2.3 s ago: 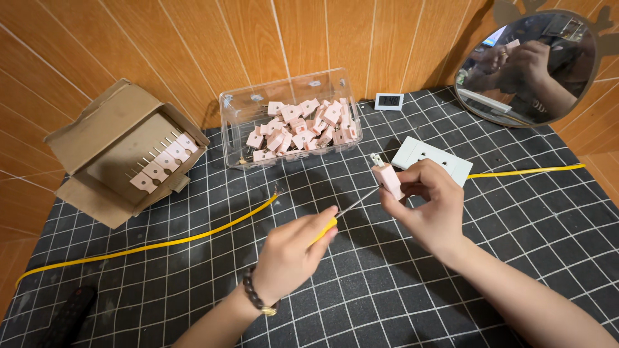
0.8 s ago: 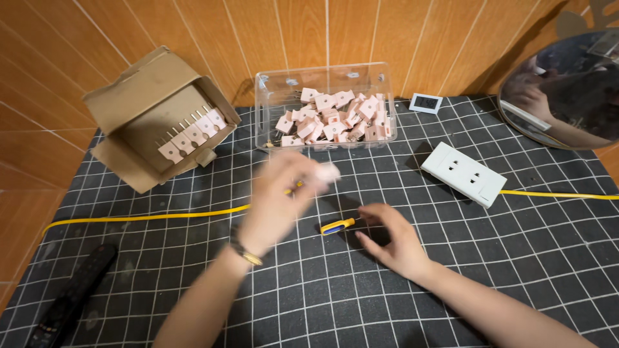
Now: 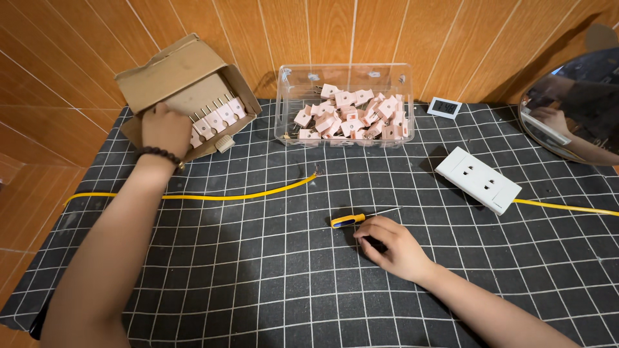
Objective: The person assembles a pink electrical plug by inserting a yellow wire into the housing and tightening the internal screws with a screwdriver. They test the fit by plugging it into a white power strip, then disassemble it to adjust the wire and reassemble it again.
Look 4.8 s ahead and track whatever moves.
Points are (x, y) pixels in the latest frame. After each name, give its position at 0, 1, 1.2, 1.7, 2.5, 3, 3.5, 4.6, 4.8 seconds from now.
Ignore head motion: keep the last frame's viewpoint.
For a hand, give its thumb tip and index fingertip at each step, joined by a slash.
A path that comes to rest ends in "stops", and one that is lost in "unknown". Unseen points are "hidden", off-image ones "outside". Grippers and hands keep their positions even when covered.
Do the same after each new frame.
yellow and blue screwdriver: (356, 218) (356, 218) (356, 218) (356, 218) (356, 218) (337, 199) (343, 211) (340, 216) (338, 216)
pink two-pin plug: hidden hidden hidden hidden (393, 206) (404, 189) (392, 198) (401, 204) (398, 207)
left hand: (181, 128)/(181, 130) (277, 104)/(279, 104) (299, 120)/(307, 115) (300, 89)/(303, 72) (353, 224)/(354, 209) (333, 206)/(335, 193) (340, 217)/(348, 208) (330, 218)/(342, 212) (330, 210)/(343, 215)
right hand: (360, 239)/(356, 239) (359, 240)/(356, 241) (361, 241)/(358, 241) (361, 240)/(357, 238) (381, 216)/(390, 196) (412, 190)/(408, 173) (404, 201)/(392, 180) (404, 212)/(405, 189) (400, 216)/(401, 191)

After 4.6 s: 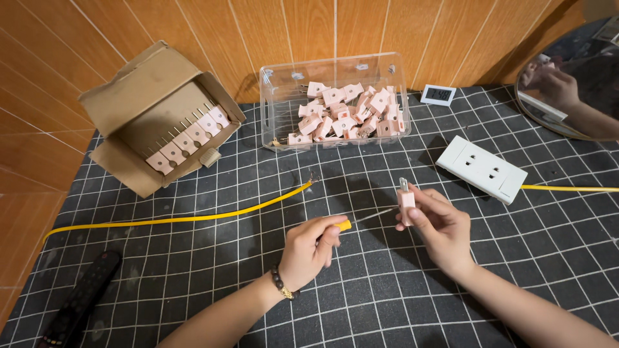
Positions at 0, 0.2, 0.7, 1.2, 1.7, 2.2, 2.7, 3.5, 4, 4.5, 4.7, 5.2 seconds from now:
pink two-pin plug: (406, 205) (403, 209) (403, 209) (401, 210) (399, 209) (399, 206) (400, 206) (396, 204) (400, 198) stops
left hand: (333, 229)/(345, 221) (332, 220)/(346, 222) (329, 218)/(341, 221) (326, 212)/(339, 222) (330, 216)/(341, 216) (337, 222)/(340, 204) (335, 219)/(340, 210) (336, 225)/(344, 204) (342, 222)/(343, 203) (338, 221)/(346, 212) stops
right hand: (411, 214)/(408, 188) (406, 218)/(405, 191) (407, 215)/(407, 190) (401, 216)/(403, 190) (400, 218)/(401, 192) (402, 213)/(404, 190) (401, 211)/(402, 190) (399, 207)/(399, 189) (401, 204)/(405, 179) (392, 204)/(399, 180) stops

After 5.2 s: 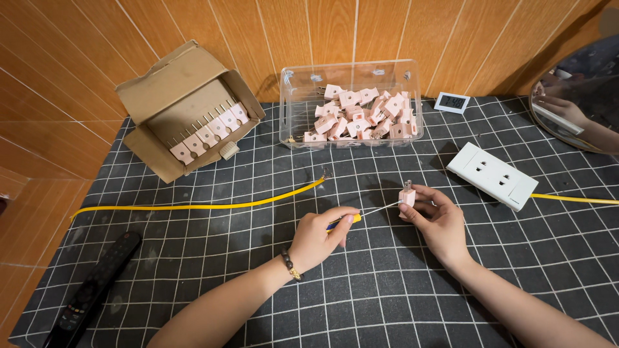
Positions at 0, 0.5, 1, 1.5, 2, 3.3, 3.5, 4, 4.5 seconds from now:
left hand: (349, 218)/(357, 213) (355, 224)/(363, 218) (349, 214)/(354, 202) (351, 217)/(355, 207) (350, 217)/(361, 212) (351, 218)/(354, 202) (344, 212)/(351, 206) (338, 205)/(347, 210) (341, 207)/(350, 213)
right hand: (398, 206)/(410, 185) (397, 209)/(411, 189) (413, 199)/(415, 180) (422, 196)/(405, 178) (418, 200)/(404, 181) (410, 205)/(407, 188) stops

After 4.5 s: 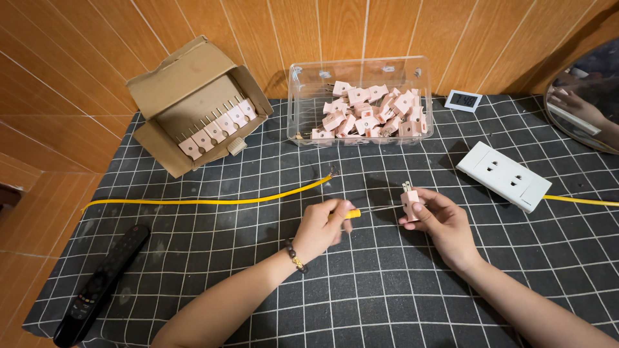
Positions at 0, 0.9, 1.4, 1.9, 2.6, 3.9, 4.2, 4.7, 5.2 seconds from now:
yellow and blue screwdriver: (352, 214) (352, 213) (353, 214) (357, 214) (357, 214) (348, 203) (346, 202) (348, 206) (351, 207)
pink two-pin plug: (411, 204) (411, 203) (412, 202) (414, 198) (416, 198) (398, 204) stops
left hand: (346, 205)/(354, 212) (348, 207)/(354, 207) (348, 206)/(354, 207) (359, 217)/(361, 205) (358, 218)/(360, 207) (348, 208)/(350, 197) (348, 207)/(348, 197) (349, 211)/(352, 201) (351, 212)/(352, 203)
right hand: (414, 204)/(410, 187) (413, 204)/(410, 186) (414, 203)/(414, 183) (410, 206)/(417, 182) (408, 206)/(421, 184) (434, 192)/(442, 183) (422, 193)/(421, 182) (401, 198)/(398, 193) (394, 201)/(389, 193)

